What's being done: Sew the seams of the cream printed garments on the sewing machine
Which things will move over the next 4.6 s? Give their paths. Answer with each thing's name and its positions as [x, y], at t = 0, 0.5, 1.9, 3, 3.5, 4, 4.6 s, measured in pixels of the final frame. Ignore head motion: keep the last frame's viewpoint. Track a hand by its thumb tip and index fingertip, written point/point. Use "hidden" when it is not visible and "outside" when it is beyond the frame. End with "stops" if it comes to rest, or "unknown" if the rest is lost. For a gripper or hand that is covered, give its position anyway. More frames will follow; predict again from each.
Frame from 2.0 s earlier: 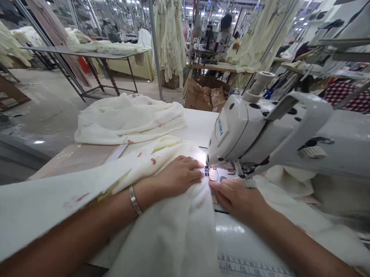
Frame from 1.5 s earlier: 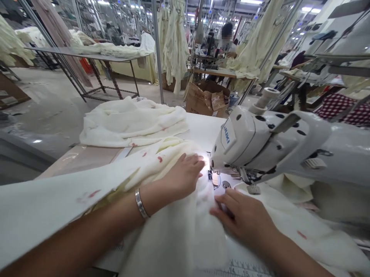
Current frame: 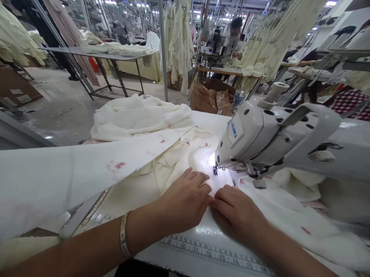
cream printed garment: [173, 162] [175, 156] [178, 150] [156, 203] [162, 211] [163, 212] [167, 221]
left hand: [208, 198]/[208, 196] [211, 184]/[213, 177] [216, 174]/[209, 176] [182, 164]/[186, 153] [161, 186]/[161, 183] [193, 176]/[197, 173] [206, 207]/[213, 197]
right hand: [214, 203]/[211, 206] [218, 199]/[213, 193] [234, 178]/[229, 180] [214, 180]/[213, 184] [231, 193]/[223, 189] [222, 246]/[219, 251] [233, 202]/[223, 191]

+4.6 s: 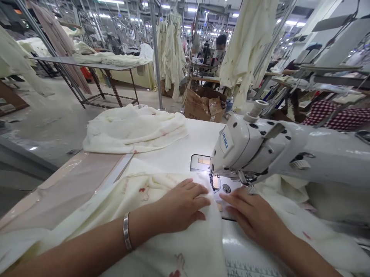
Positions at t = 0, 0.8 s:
cream printed garment: [165, 235] [171, 225]
left hand: [203, 216]/[210, 205] [207, 198]/[210, 189]
right hand: [229, 210]/[219, 199] [223, 197]/[221, 201]

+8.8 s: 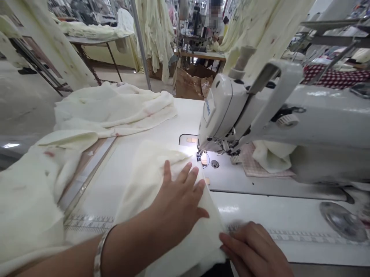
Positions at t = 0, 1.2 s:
cream printed garment: [153, 189] [153, 176]
left hand: [209, 207]/[204, 180] [188, 146]/[191, 131]
right hand: [232, 245]/[223, 237] [204, 170]/[197, 166]

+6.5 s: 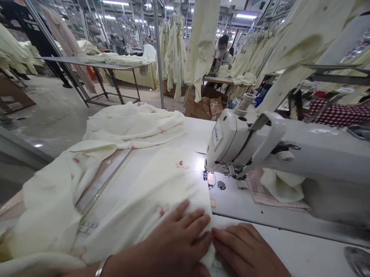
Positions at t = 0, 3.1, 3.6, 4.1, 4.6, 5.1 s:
cream printed garment: [159, 196] [166, 203] [144, 225] [145, 235] [153, 247] [157, 248]
left hand: [216, 271]/[213, 235] [202, 143]/[198, 134] [189, 200]/[188, 201] [186, 206]/[186, 213] [199, 210]/[201, 212] [200, 210]/[199, 213]
right hand: [225, 246]/[215, 239] [207, 264]/[217, 225] [206, 255]/[199, 255] [210, 249]/[208, 248] [210, 276]/outside [214, 275]/outside

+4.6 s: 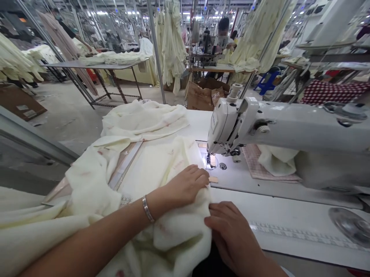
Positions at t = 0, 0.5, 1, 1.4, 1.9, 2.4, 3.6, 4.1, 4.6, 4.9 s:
cream printed garment: [171, 208] [173, 208] [174, 203] [179, 202] [171, 189] [173, 175] hidden [124, 165] [152, 176] [156, 178]
left hand: [204, 183]/[206, 185] [204, 184]/[204, 187] [207, 181]/[203, 184] [204, 174]/[203, 178] [204, 193]/[208, 185] [206, 173]/[210, 165] unknown
right hand: [213, 221]/[204, 225] [217, 221]/[205, 222] [218, 229]/[207, 228] [219, 224]/[208, 225] [217, 219]/[208, 216] [217, 188]/[209, 188] unknown

